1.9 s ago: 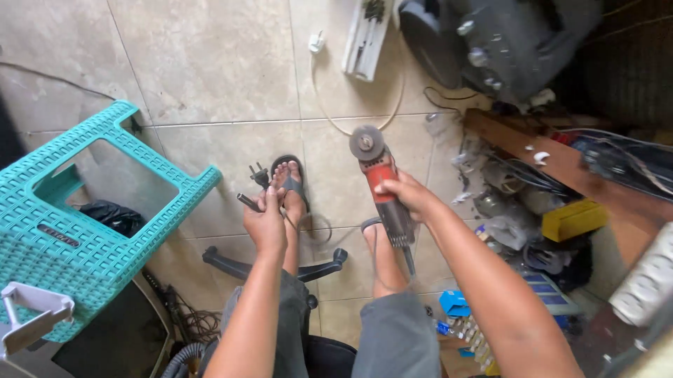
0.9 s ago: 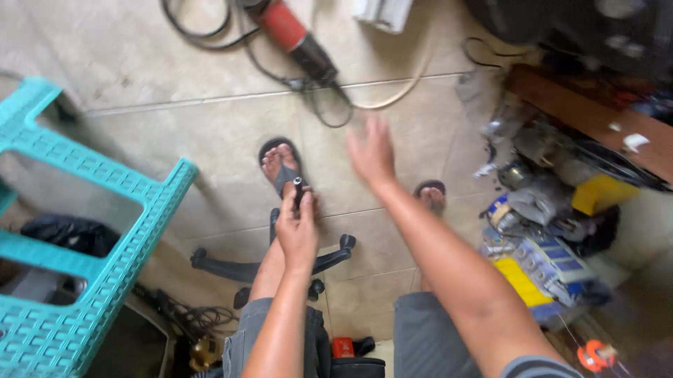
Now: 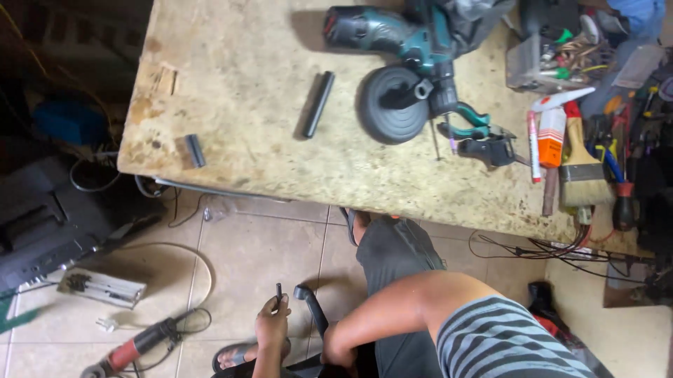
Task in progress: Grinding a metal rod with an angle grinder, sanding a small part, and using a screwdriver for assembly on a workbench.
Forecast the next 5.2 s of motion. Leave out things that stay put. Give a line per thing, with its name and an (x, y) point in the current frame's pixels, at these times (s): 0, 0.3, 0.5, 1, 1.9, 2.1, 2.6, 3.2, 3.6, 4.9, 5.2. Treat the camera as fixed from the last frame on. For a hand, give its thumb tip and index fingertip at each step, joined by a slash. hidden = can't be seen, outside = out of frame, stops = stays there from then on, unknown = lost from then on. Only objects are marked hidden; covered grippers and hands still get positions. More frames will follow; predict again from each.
thin black metal rod: (279, 296) (275, 273) (306, 286) (335, 325) (476, 300) (468, 279) (473, 184) (477, 169) (487, 191) (581, 196) (603, 203)
brown piece of sandpaper: (550, 191) (550, 191) (550, 191) (550, 189) (489, 304) (481, 292) (481, 207) (481, 210) (479, 203) (496, 204) (482, 201)
left hand: (285, 296)/(283, 297) (284, 273)/(283, 273) (315, 287)/(312, 296) (358, 357)/(335, 338) (508, 316)/(481, 319) (493, 298)/(468, 298) (484, 212)/(470, 204) (470, 208)/(468, 186) (488, 201)/(492, 192) (496, 227)/(507, 215) (490, 226)/(496, 213)
right hand: outside/(333, 363) (352, 349)/(333, 343) (367, 333)/(352, 311) (551, 201)/(554, 193) (474, 314)/(474, 296) (480, 306)/(481, 292) (491, 218)/(499, 196) (508, 224)/(504, 192) (495, 185)/(497, 174) (585, 190)/(582, 186) (589, 229)/(603, 190)

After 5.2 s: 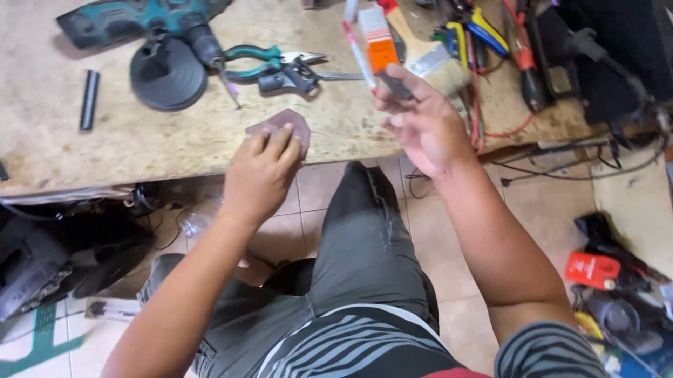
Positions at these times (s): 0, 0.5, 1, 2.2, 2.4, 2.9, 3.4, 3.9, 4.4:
thin black metal rod: (395, 86) (304, 106) (300, 125) (319, 81) (304, 121) (302, 143) (303, 132) (304, 142) (300, 139)
left hand: (299, 155)/(297, 139) (305, 171)/(299, 144) (306, 172)/(302, 155) (299, 164)/(297, 154) (287, 162)/(287, 155) stops
right hand: (396, 121)/(389, 72) (293, 112)/(291, 101) (283, 131)/(286, 125) (319, 78)/(317, 77) (309, 118)/(313, 119) (302, 141)/(302, 138) (308, 133)/(310, 127) (305, 146)/(303, 134) (305, 141)/(308, 137)

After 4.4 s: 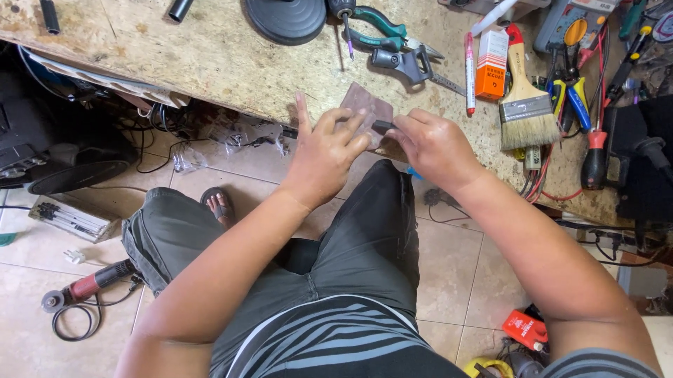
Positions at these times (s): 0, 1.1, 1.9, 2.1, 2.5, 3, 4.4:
thin black metal rod: (387, 127) (381, 129) (385, 127) (383, 129) (382, 126) (382, 130) (402, 86)
right hand: (392, 132)/(395, 129) (385, 132)/(399, 135) (390, 120)/(396, 128) (388, 127)/(398, 124) (391, 125)/(404, 127) (392, 131)/(401, 129) (388, 91)/(391, 81)

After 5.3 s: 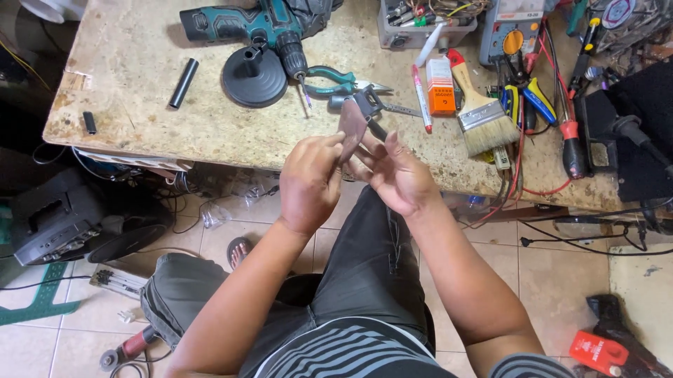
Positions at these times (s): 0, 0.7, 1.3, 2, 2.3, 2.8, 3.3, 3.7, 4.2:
thin black metal rod: (377, 130) (416, 148) (449, 182) (447, 236) (454, 204) (431, 122) (417, 139) (407, 143) (396, 159)
brown piece of sandpaper: (351, 128) (410, 152) (426, 193) (434, 246) (432, 203) (400, 129) (402, 155) (392, 155) (385, 153)
left hand: (343, 152)/(342, 154) (386, 169)/(400, 168) (408, 181)/(410, 187) (400, 247)/(425, 252) (420, 225)/(423, 218) (374, 111)/(373, 91) (363, 143)/(365, 121) (373, 144)/(375, 144) (377, 166)/(378, 144)
right hand: (391, 130)/(365, 120) (427, 151)/(412, 149) (473, 196)/(433, 171) (459, 234)/(454, 235) (465, 204)/(458, 204) (440, 121)/(426, 121) (424, 137)/(421, 135) (416, 141)/(424, 141) (402, 158)/(401, 156)

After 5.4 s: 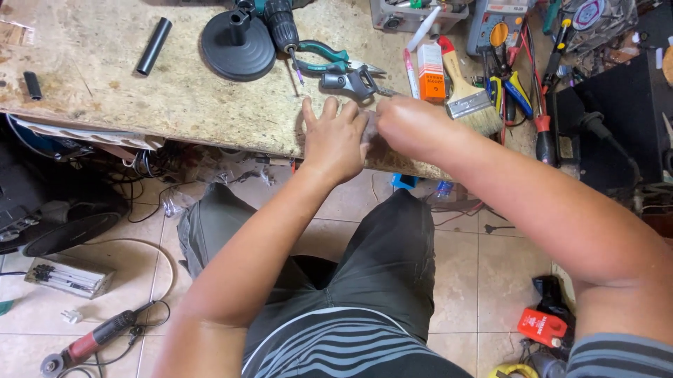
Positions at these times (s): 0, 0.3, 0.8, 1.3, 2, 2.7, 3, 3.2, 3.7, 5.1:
thin black metal rod: hidden hidden (383, 128) (385, 126) (387, 121) (380, 129) (416, 125) (425, 143) (410, 141) (421, 126)
brown piece of sandpaper: (368, 126) (372, 133) (376, 134) (376, 135) (374, 139) (373, 135) (375, 130) (369, 130) stops
short black tube: (33, 85) (33, 85) (33, 85) (33, 85) (33, 85) (33, 85) (33, 85) (33, 85) (27, 76) (339, 93)
left hand: (365, 146)/(364, 117) (367, 149)/(363, 119) (369, 148)/(364, 118) (368, 148)/(364, 118) (367, 150)/(365, 119) (369, 147)/(364, 117) (365, 129)/(355, 100) (166, 85)/(149, 71) (29, 102)/(47, 78) (340, 83)/(333, 74)
right hand: (381, 125)/(391, 130) (392, 127)/(403, 137) (393, 127)/(392, 126) (390, 124)/(392, 121) (394, 120)/(393, 123) (390, 125)/(393, 127) (408, 128)/(413, 120) (417, 143)/(421, 137) (403, 145)/(408, 131) (416, 146)/(418, 140)

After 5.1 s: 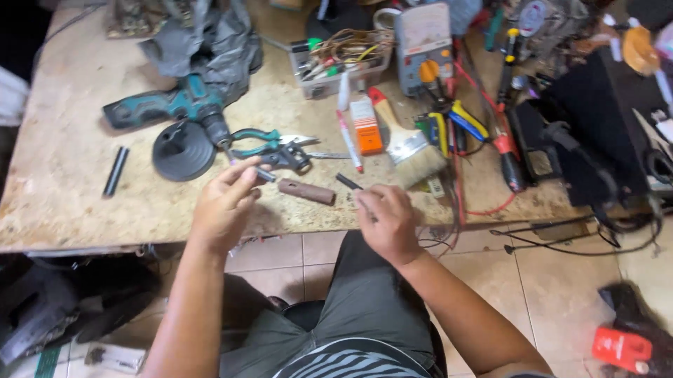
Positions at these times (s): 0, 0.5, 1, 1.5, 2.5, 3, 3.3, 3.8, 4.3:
thin black metal rod: (351, 185) (368, 186) stops
short black tube: (264, 174) hidden hidden hidden (319, 162) (314, 161) (249, 34) outside outside
long screwdriver with red and black handle: (503, 145) (503, 145) (503, 126) (510, 194) (441, 287) (431, 276) (398, 228) (367, 204) (392, 151)
left hand: (257, 169)/(259, 157) (310, 199)/(307, 190) (302, 208)/(298, 192) (296, 199)/(294, 188) (309, 153)/(312, 143) (314, 161)/(307, 141) (236, 56)/(283, 28) outside (400, 105)/(433, 83)
right hand: (358, 201)/(355, 197) (443, 203)/(443, 197) (491, 146)/(501, 120) (503, 191)/(506, 171) (441, 294)/(431, 280) (428, 282)/(420, 265) (393, 233)/(385, 230) (391, 140)/(393, 118) outside

